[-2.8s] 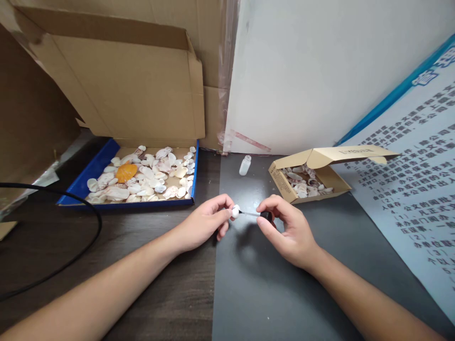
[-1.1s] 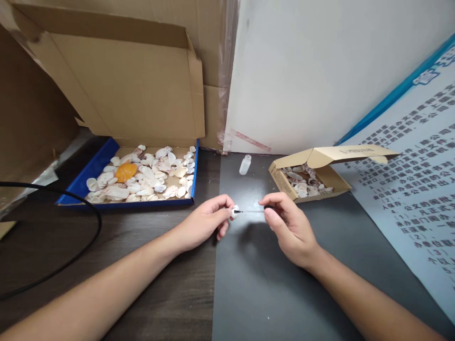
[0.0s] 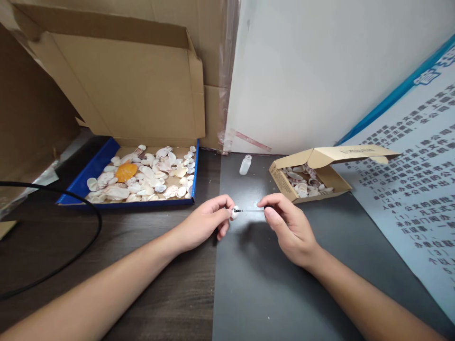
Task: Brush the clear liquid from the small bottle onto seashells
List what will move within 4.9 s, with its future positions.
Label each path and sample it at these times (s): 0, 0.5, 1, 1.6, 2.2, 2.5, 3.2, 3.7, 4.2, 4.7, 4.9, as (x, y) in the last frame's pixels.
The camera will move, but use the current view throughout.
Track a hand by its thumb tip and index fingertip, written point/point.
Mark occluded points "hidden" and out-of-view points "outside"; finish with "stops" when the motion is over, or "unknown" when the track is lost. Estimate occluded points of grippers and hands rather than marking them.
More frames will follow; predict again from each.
right hand: (265, 209)/(259, 209) (260, 214)/(259, 211) stops

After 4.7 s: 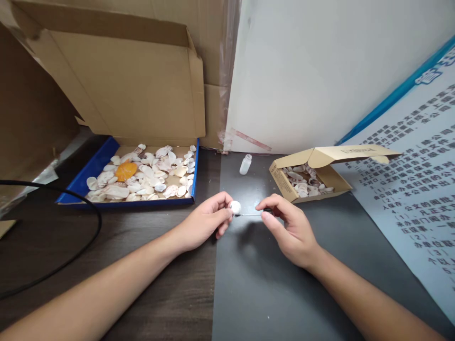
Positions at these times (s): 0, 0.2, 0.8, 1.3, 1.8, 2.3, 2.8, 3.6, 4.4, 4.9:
right hand: (262, 214)/(258, 214) (260, 213)/(258, 212) (261, 212)/(260, 209) (264, 211)/(261, 209) (262, 210)/(260, 210) (264, 209)/(262, 206) (258, 216)/(258, 212) (259, 215)/(259, 211) (262, 208)/(259, 206) (262, 209)/(260, 205)

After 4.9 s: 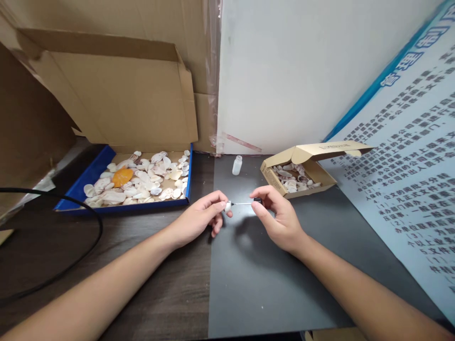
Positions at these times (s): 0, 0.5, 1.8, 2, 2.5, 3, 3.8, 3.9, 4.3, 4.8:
small brush with black cap handle: (248, 203) (249, 200) (243, 197) (241, 197) (244, 194) (243, 196) stops
small round white seashell: (227, 206) (228, 206) (223, 201) (224, 201) (224, 200) (224, 198) (223, 194) stops
left hand: (230, 202)/(226, 209) (232, 201)/(226, 208) (226, 194)/(230, 199) (227, 195)/(227, 199) (227, 195)/(223, 204) (226, 197)/(224, 201) (225, 196)/(220, 198) stops
right hand: (252, 204)/(250, 201) (254, 201)/(252, 198) (249, 196)/(247, 196) (247, 197)/(246, 197) (250, 192)/(247, 194) (244, 198)/(246, 195) stops

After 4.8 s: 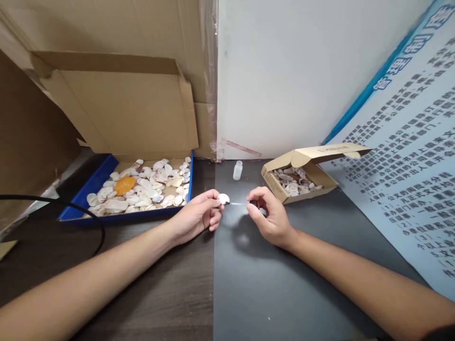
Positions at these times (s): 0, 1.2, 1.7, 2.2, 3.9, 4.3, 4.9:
small brush with black cap handle: (242, 204) (238, 193) (235, 198) (235, 199) (233, 202) (234, 202) (235, 198)
left hand: (226, 202)/(219, 203) (179, 177)/(178, 183) (155, 195)/(165, 189) (149, 191)/(164, 181) (151, 183)/(152, 188) (162, 171)/(159, 176) (199, 182)/(200, 187)
right hand: (246, 206)/(247, 203) (241, 200)/(243, 198) (238, 203)/(240, 203) (238, 203)/(240, 202) (235, 206)/(239, 206) (237, 205)/(239, 206) (238, 200)/(237, 205)

